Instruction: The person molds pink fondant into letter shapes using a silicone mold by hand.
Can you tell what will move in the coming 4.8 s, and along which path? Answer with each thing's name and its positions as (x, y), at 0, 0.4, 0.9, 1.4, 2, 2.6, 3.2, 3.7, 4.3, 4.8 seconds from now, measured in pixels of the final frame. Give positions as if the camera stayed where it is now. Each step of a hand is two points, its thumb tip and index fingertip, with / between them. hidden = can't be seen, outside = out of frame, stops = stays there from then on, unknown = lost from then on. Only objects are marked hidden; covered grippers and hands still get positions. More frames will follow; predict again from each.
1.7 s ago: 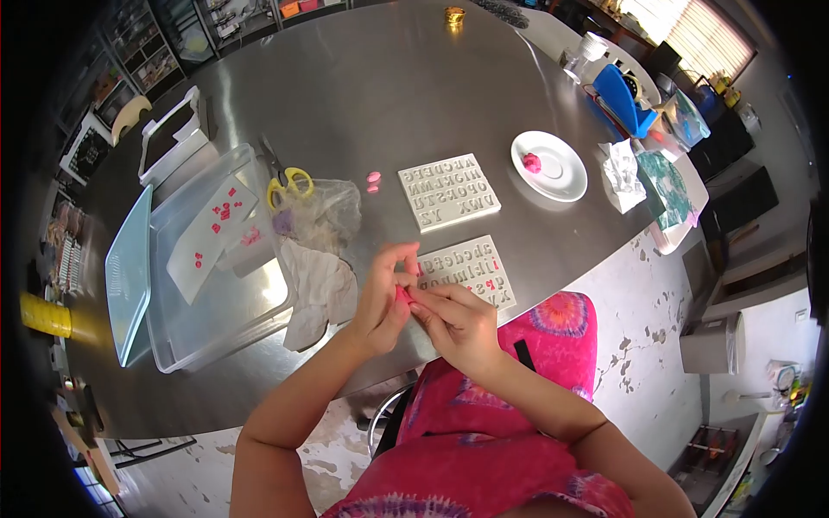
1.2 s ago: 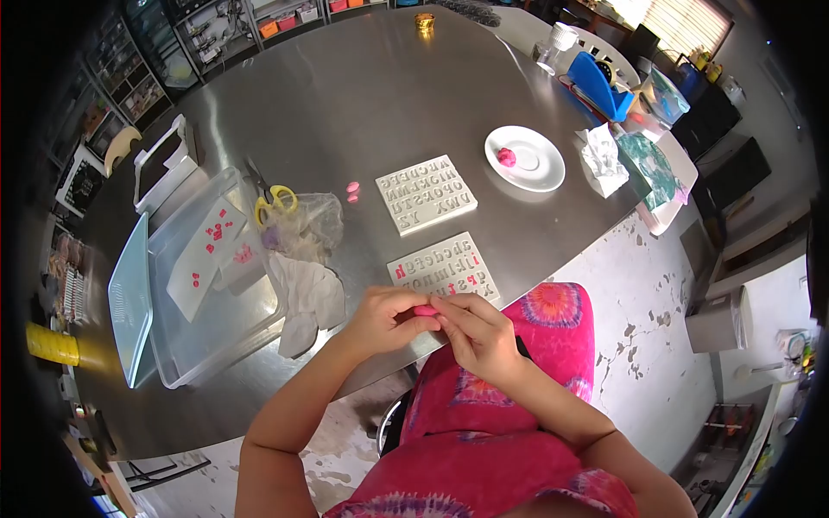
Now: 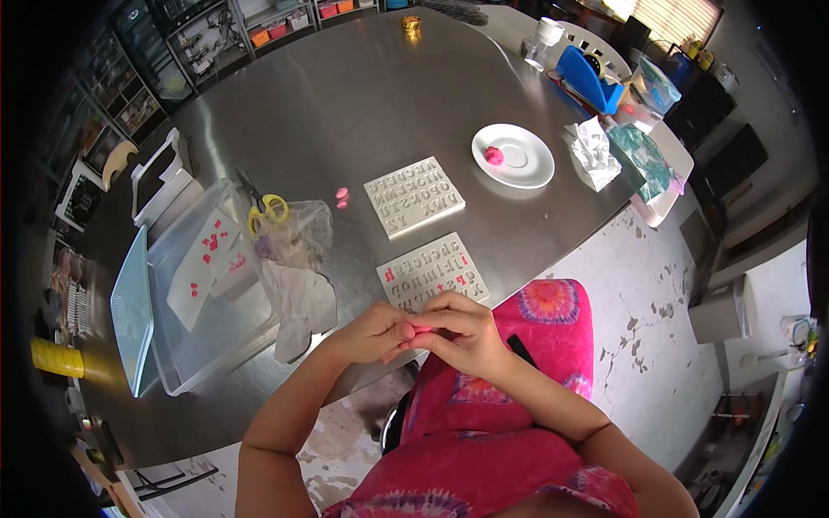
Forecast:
hand-kneaded piece of pink fondant: (420, 330) (410, 323) (422, 330) (412, 322) (412, 314) (408, 323) (408, 312) (408, 314) (415, 308) (422, 305)
left hand: (412, 327)/(415, 345) (406, 319)/(412, 333) (420, 333)/(426, 329) (415, 323)/(402, 336) (420, 322)/(404, 323) (408, 317)/(405, 334) (415, 321)/(409, 315) (418, 320)/(412, 316) (410, 314)/(398, 325) (410, 313)/(408, 300)
right hand: (412, 341)/(412, 316) (412, 331)/(407, 311) (419, 330)/(416, 319) (414, 332)/(416, 322) (418, 316)/(412, 305) (406, 323)/(413, 322) (417, 319)/(414, 306) (420, 319)/(421, 311) (424, 310)/(440, 312) (420, 310)/(429, 302)

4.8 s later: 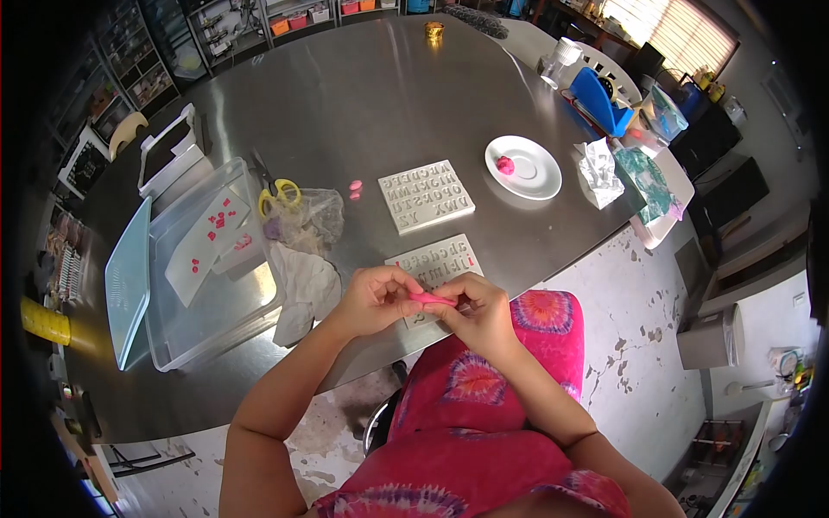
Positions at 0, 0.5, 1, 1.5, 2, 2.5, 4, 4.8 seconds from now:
hand-kneaded piece of pink fondant: (429, 299) (423, 301) (425, 299) (426, 289) (444, 275) (438, 249) (429, 245) (429, 248)
left hand: (417, 306)/(416, 293) (418, 312)/(415, 298) (418, 311)/(414, 297) (419, 299)/(420, 285) (444, 292)/(444, 273) (447, 261)/(441, 236) (422, 245)/(431, 241) (421, 245)/(427, 239)
right hand: (427, 304)/(437, 296) (434, 306)/(443, 303) (449, 300)/(447, 282) (453, 293)/(451, 274) (466, 267)/(466, 253) (453, 229)/(448, 220) (441, 254)/(441, 249) (441, 250)/(442, 244)

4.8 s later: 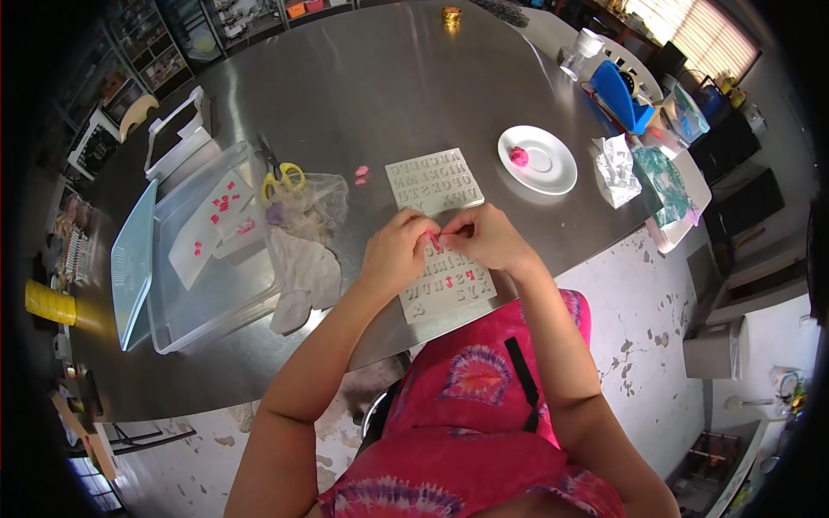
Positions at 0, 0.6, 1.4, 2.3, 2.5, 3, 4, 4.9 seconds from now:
hand-kneaded piece of pink fondant: (434, 240) (432, 237) (434, 239) (429, 239) (427, 234) (431, 243) (419, 232) (414, 232)
left hand: (426, 236)/(432, 231) (426, 237)/(432, 230) (427, 237)/(432, 234) (429, 242)/(429, 232) (430, 242)/(429, 231) (426, 243)/(426, 237) (427, 241)/(419, 234) (428, 253)/(419, 236)
right hand: (446, 243)/(448, 237) (443, 245)/(448, 237) (446, 249)/(448, 239) (454, 261)/(447, 251) (449, 243)/(444, 237) (444, 242)/(445, 238) stops

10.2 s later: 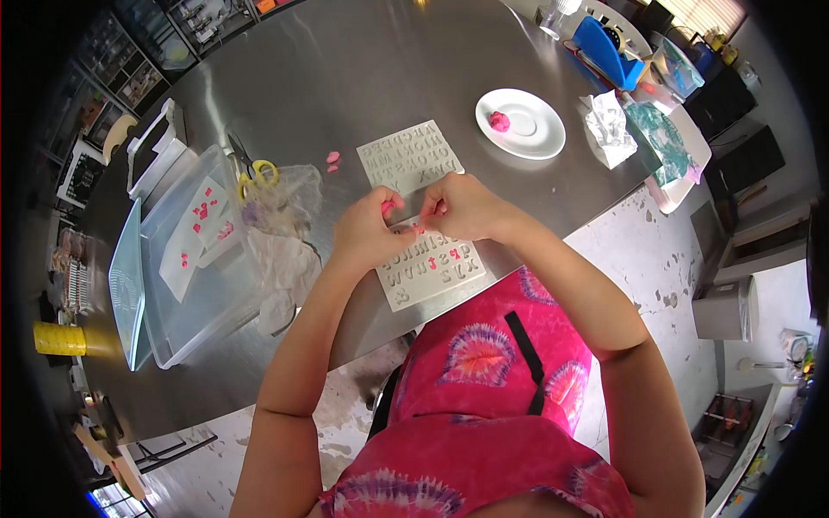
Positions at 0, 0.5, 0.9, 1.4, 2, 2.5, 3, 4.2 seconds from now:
hand-kneaded piece of pink fondant: (387, 205) (384, 207) (384, 208) (386, 208) (375, 202) (386, 206) (406, 216) (411, 219)
left hand: (414, 234)/(393, 212) (400, 232)/(394, 210) (403, 232)/(394, 211) (404, 232)/(393, 211) (390, 207)/(389, 195) (399, 205)/(389, 167) (412, 221)/(412, 205) (412, 226)/(415, 215)
right hand: (432, 228)/(435, 226) (423, 225)/(426, 218) (425, 227)/(430, 222) (424, 226)/(426, 220) (425, 203)/(426, 204) (412, 206)/(407, 202) (428, 221)/(430, 214) (426, 227)/(431, 217)

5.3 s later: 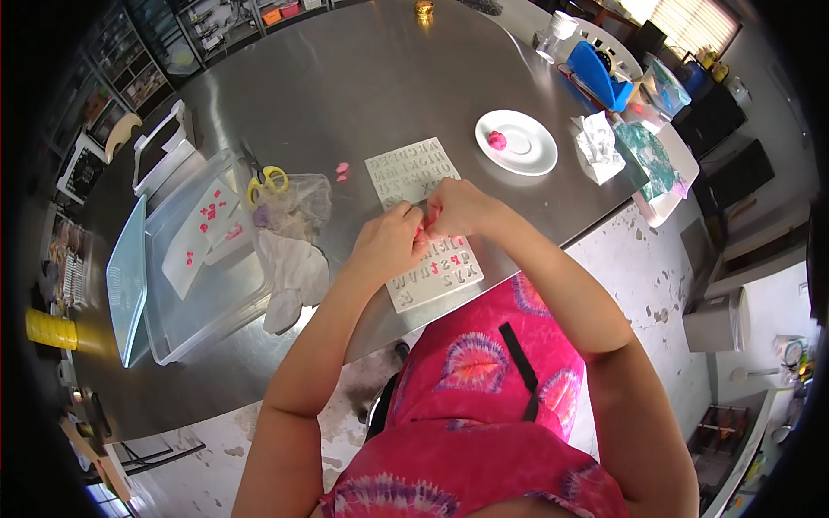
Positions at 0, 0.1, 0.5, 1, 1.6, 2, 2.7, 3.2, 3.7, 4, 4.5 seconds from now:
hand-kneaded piece of pink fondant: (422, 232) (421, 229) (392, 214) (395, 214) stops
left hand: (420, 239)/(416, 228) (421, 236)/(416, 226) (398, 214)/(401, 207) (414, 234)/(403, 215) (415, 238)/(402, 213) (419, 239)/(406, 210) (420, 241)/(404, 208) (412, 236)/(403, 207) stops
right hand: (434, 237)/(438, 228) (431, 236)/(436, 228) (435, 241)/(433, 236) (427, 238)/(432, 238) (429, 235)/(432, 230) (435, 229)/(433, 226) (433, 229)/(429, 228) (422, 223)/(428, 221) (431, 228)/(429, 228) stops

